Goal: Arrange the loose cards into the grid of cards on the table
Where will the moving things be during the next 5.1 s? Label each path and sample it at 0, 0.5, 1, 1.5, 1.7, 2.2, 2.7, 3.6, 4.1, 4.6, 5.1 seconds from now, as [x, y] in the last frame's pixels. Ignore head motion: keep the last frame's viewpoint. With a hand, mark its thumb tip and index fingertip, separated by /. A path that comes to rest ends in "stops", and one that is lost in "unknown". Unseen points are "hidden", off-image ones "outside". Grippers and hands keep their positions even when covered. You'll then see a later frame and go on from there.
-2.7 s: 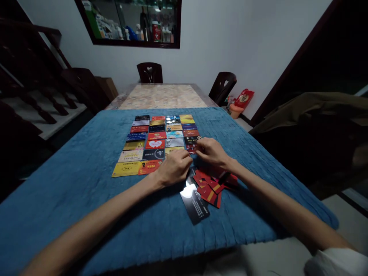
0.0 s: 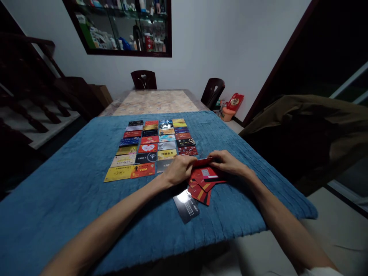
red card with gold lettering: [202, 162] [206, 165] [205, 166] [204, 165] [204, 165] [202, 164] [193, 157] [192, 159] stops
left hand: [192, 164]/[198, 167] [195, 169]/[197, 171] [191, 174]/[197, 171] [192, 173]/[197, 172] [192, 173]/[197, 171] [191, 168]/[197, 168] [184, 155]/[190, 152] [186, 162]/[188, 158] [185, 161]/[186, 161] [190, 165]/[186, 163] [189, 166]/[186, 163]
right hand: [211, 163]/[207, 165] [211, 165]/[208, 167] [209, 166]/[208, 168] [209, 166]/[208, 169] [209, 168]/[208, 169] [209, 165]/[208, 166] [203, 155]/[201, 153] [200, 157]/[196, 153] [199, 158]/[196, 155] [198, 163]/[196, 155] [197, 164]/[196, 157]

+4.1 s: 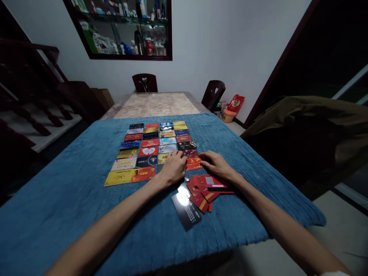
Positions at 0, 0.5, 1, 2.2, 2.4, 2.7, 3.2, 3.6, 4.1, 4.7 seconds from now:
red card with gold lettering: [213, 183] [213, 183] [213, 183] [213, 183] [213, 183] [213, 183] [213, 183] [214, 182] [217, 189] [218, 191]
left hand: [186, 165]/[187, 164] [191, 169]/[187, 166] [190, 170]/[187, 167] [189, 169]/[188, 170] [189, 169]/[188, 169] [189, 169]/[188, 169] [194, 170]/[193, 168] [212, 193]/[209, 184] [212, 199]/[209, 191] [207, 202]/[201, 185]
right hand: [200, 162]/[197, 158] [200, 167]/[197, 158] [199, 168]/[197, 160] [199, 168]/[198, 162] [199, 168]/[198, 162] [200, 168]/[198, 162] [209, 167]/[209, 167] [213, 182]/[209, 175] [213, 185]/[209, 180] [209, 186]/[202, 177]

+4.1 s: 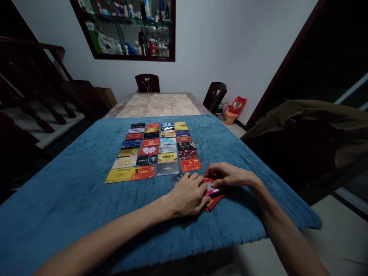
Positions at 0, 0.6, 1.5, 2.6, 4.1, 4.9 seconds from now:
red card with gold lettering: [213, 188] [211, 188] [215, 188] [213, 188] [199, 165] [200, 161]
left hand: [210, 199]/[206, 191] [204, 201]/[199, 185] [217, 200]/[210, 189] [213, 198]/[207, 196] [189, 169]/[194, 161] [189, 165]/[193, 152]
right hand: [211, 185]/[207, 180] [207, 186]/[201, 178] [207, 180]/[202, 179] [204, 177]/[202, 176] [208, 162]/[207, 163] [208, 159]/[207, 153]

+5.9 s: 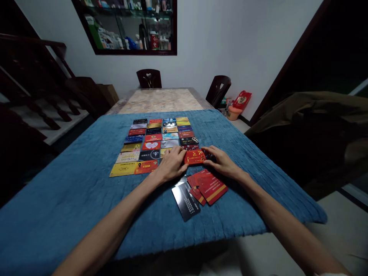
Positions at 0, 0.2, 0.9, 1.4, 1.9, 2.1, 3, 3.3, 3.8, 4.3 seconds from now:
red card with gold stripe: [213, 189] [213, 189] [213, 189] [213, 189] [213, 189] [213, 189] [214, 190] [212, 186] [211, 179] [207, 172]
left hand: [187, 164]/[187, 154] [187, 165]/[187, 157] [187, 165]/[186, 159] [188, 164]/[186, 161] [188, 164]/[187, 162] [189, 165]/[189, 160] [216, 207]/[210, 188] [212, 199]/[207, 187] [203, 178]/[198, 181] [195, 171]/[197, 171]
right hand: [203, 161]/[198, 150] [202, 162]/[197, 152] [200, 162]/[196, 154] [202, 163]/[198, 157] [202, 163]/[199, 162] [203, 163]/[200, 161] [209, 176]/[212, 177] [209, 180]/[209, 177] [210, 173]/[208, 173] [212, 172]/[208, 173]

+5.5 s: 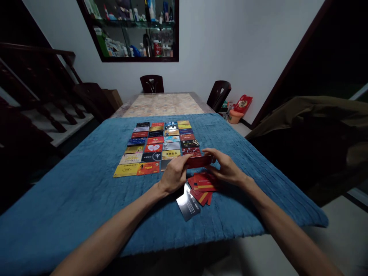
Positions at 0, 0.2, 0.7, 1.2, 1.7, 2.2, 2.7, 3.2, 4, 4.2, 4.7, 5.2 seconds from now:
red card with gold stripe: [199, 161] [197, 160] [194, 159] [192, 156] [181, 150] [166, 136] [157, 124] [157, 121] [158, 125] stops
left hand: [186, 166]/[194, 155] [184, 164]/[192, 154] [180, 163]/[190, 152] [181, 160]/[186, 146] [173, 156]/[178, 143] [158, 142]/[164, 132] [151, 129]/[156, 122] [152, 125]/[154, 121] [151, 127]/[157, 125] stops
right hand: [207, 165]/[201, 151] [204, 166]/[199, 153] [203, 165]/[197, 151] [203, 161]/[195, 148] [191, 154]/[185, 142] [176, 141]/[169, 131] [167, 127]/[162, 121] [164, 123]/[161, 120] [163, 127]/[161, 126] [164, 127]/[161, 126] [165, 126]/[161, 126] [168, 123]/[166, 124]

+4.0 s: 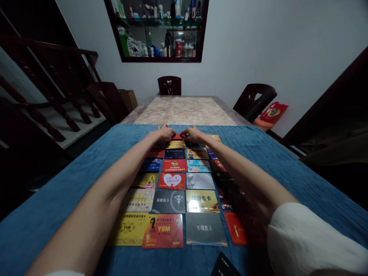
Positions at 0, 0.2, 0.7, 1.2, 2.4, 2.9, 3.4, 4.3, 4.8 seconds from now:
glossy black card with white text: outside outside outside outside outside outside outside [211, 251] [206, 236]
left hand: [168, 139]/[175, 136] [168, 140]/[176, 136] [169, 140]/[175, 137] [172, 141]/[176, 139] outside outside outside outside [191, 274]/[213, 262]
right hand: [184, 139]/[180, 137] [184, 139]/[180, 138] [186, 138]/[181, 137] [193, 136]/[189, 136] [229, 220]/[222, 220] [236, 238]/[229, 234] [236, 265]/[226, 260] outside [235, 274]/[213, 251]

